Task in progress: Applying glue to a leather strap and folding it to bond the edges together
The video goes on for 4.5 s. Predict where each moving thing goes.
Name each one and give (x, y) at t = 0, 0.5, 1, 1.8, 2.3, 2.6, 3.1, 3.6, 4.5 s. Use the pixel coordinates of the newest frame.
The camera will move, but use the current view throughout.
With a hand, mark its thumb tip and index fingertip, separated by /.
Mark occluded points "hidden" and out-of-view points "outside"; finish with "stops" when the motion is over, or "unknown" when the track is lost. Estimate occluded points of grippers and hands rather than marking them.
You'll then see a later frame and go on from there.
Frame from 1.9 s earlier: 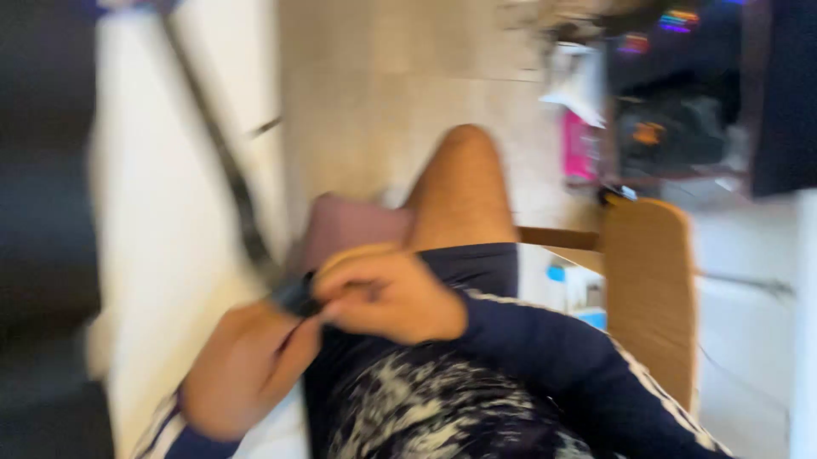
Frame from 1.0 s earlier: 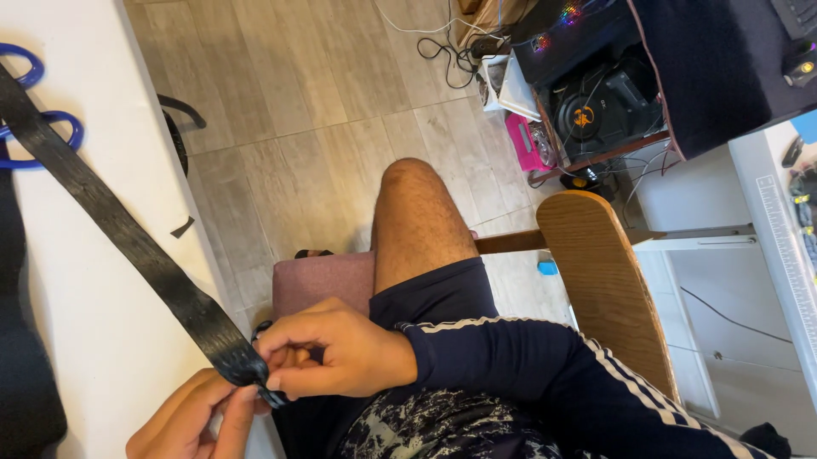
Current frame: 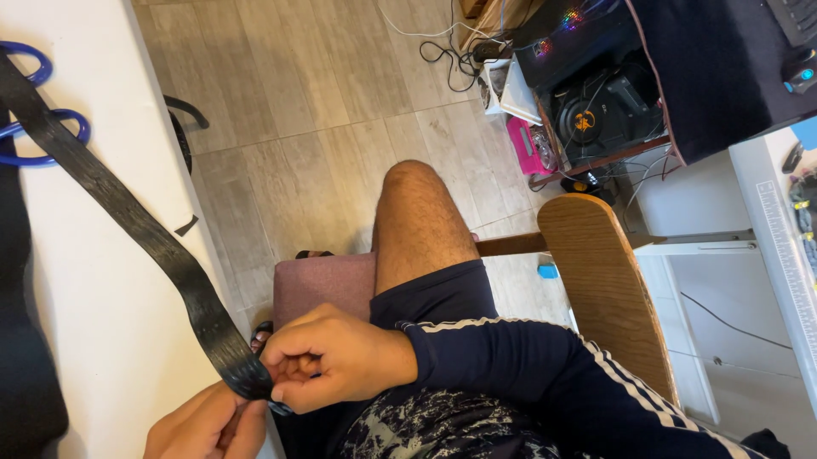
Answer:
black leather strap: (146, 235) (168, 261) (198, 291) (212, 294) (216, 292) (209, 295) (208, 297) (212, 298) (158, 259)
left hand: (260, 397)/(270, 390) (271, 388)/(252, 412) (273, 381)/(248, 414) (276, 373)/(250, 411) (268, 374)/(247, 413) (265, 376)/(244, 415) (266, 377)/(245, 416) (269, 377)/(244, 419) (273, 377)/(247, 415)
right hand: (272, 393)/(283, 377) (270, 385)/(277, 374) (282, 379)/(296, 374) (273, 369)/(295, 368) (290, 370)/(309, 369) (286, 374)/(300, 372) (280, 377)/(291, 369) (279, 375)/(293, 367) (284, 379)/(304, 370)

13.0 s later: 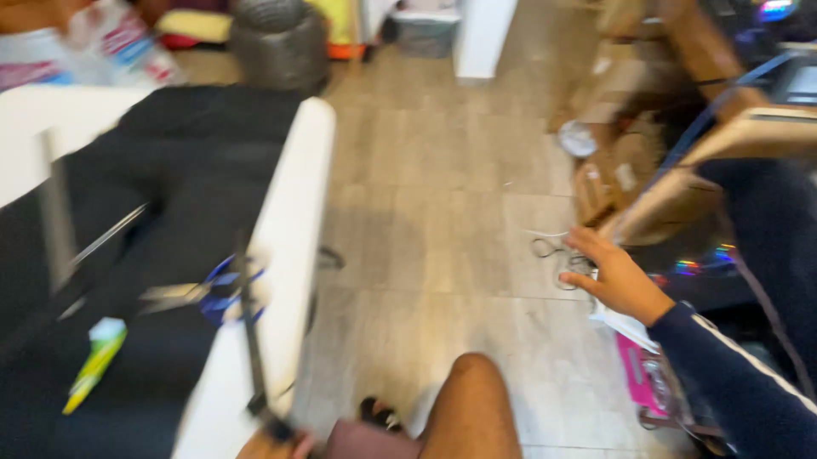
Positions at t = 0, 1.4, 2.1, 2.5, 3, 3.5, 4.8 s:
black leather strap: (251, 342) (353, 344) (369, 449) (380, 440) (386, 443) (380, 447) (380, 452)
left hand: (307, 445)/(307, 436) outside outside outside outside outside outside
right hand: (562, 279)/(563, 242) outside outside outside outside outside outside

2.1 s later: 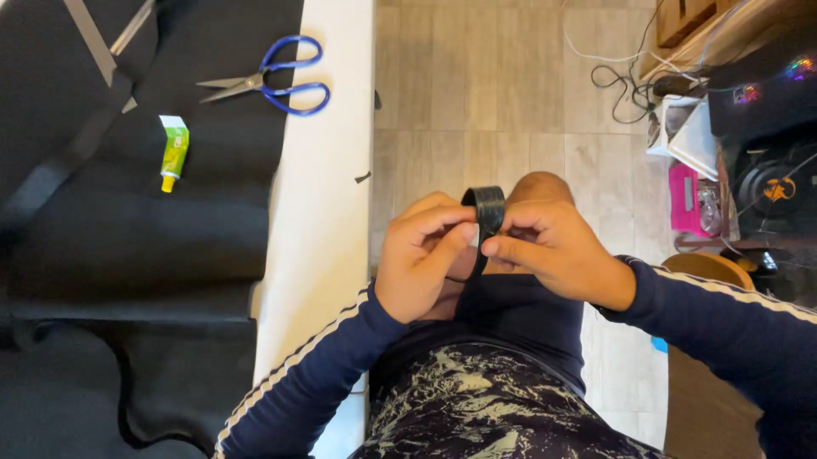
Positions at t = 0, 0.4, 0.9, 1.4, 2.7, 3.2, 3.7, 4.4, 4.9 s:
black leather strap: (488, 201) (496, 195) (502, 199) (489, 210) (490, 214) (490, 208) (478, 205) (462, 201) (464, 202)
left hand: (474, 226)/(479, 217) (482, 222)/(486, 220) (490, 229)/(481, 241) (491, 252)/(459, 264) (486, 252)/(460, 271) (482, 241)/(454, 250) (472, 235)/(457, 246) (469, 231)/(435, 245) (468, 229)/(437, 245)
right hand: (479, 250)/(493, 256) (493, 244)/(501, 239) (503, 241)/(506, 238) (506, 251)/(510, 249) (492, 255)/(494, 250) (495, 249)/(493, 244) (490, 239)/(492, 232) (486, 244)/(483, 239) (486, 244)/(495, 256)

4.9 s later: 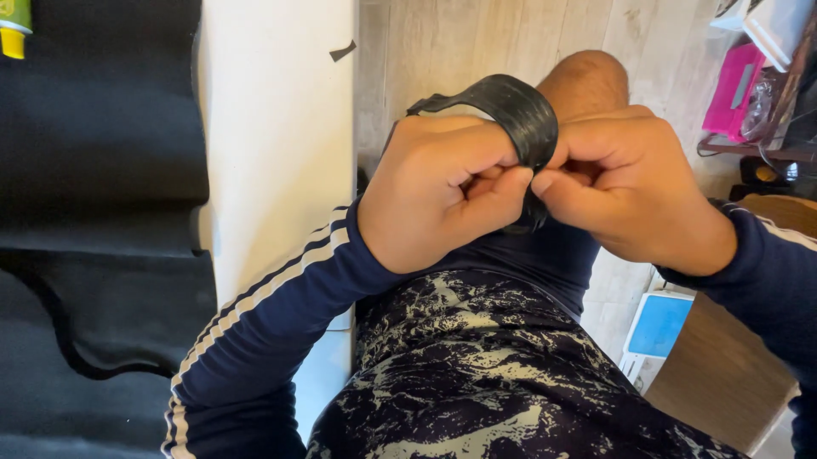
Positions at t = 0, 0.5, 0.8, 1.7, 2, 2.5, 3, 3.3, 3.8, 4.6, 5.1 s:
black leather strap: (518, 110) (529, 115) (528, 115) (519, 108) (544, 106) (564, 86) (553, 95) (564, 95) (565, 99) (605, 33) (615, 39)
left hand: (526, 167)/(473, 193) (517, 177)/(484, 194) (517, 179)/(471, 193) (505, 164)/(488, 189) (508, 162)/(485, 178) (548, 204)/(491, 201) (528, 190)/(491, 228) (530, 192)/(490, 226) (523, 169)/(473, 204) (524, 171)/(504, 230) (526, 183)/(511, 241)
right hand: (534, 175)/(546, 195) (538, 178)/(537, 160) (527, 173)/(532, 153) (520, 175)/(548, 193) (514, 174)/(526, 189) (550, 146)/(553, 138) (520, 175)/(509, 166) (527, 165)/(531, 169) (531, 159)/(526, 149) (568, 144)/outside (565, 148)/(566, 6)

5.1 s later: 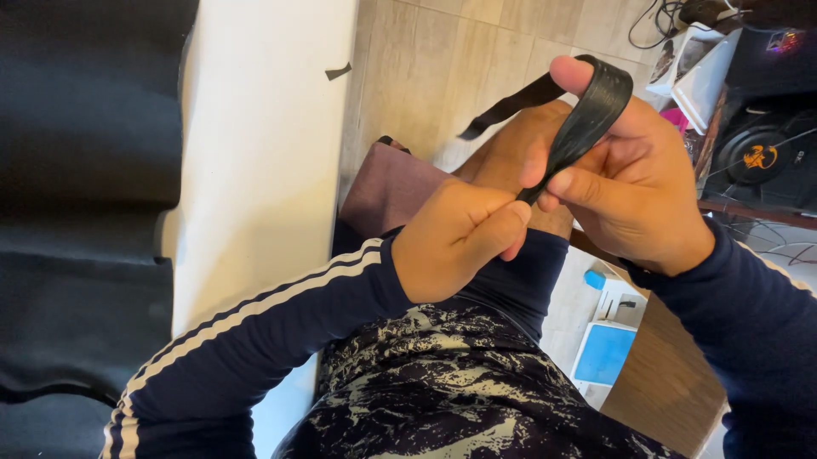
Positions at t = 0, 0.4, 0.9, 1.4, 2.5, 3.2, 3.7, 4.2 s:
black leather strap: (600, 97) (584, 101) (563, 123) (553, 134) (536, 142) (552, 132) (532, 147) (521, 165)
left hand: (521, 210)/(503, 261) (523, 194)/(483, 225) (525, 197)/(476, 225) (521, 194)/(486, 219) (517, 195)/(470, 222) (524, 169)/(519, 180) (508, 198)/(484, 201) (492, 214)/(465, 220)
right hand: (555, 182)/(558, 65) (547, 180)/(539, 93) (530, 187)/(523, 176) (528, 185)/(534, 196) (521, 190)/(527, 187) (530, 180)/(524, 187) (508, 200)/(541, 205) (507, 209)/(508, 215)

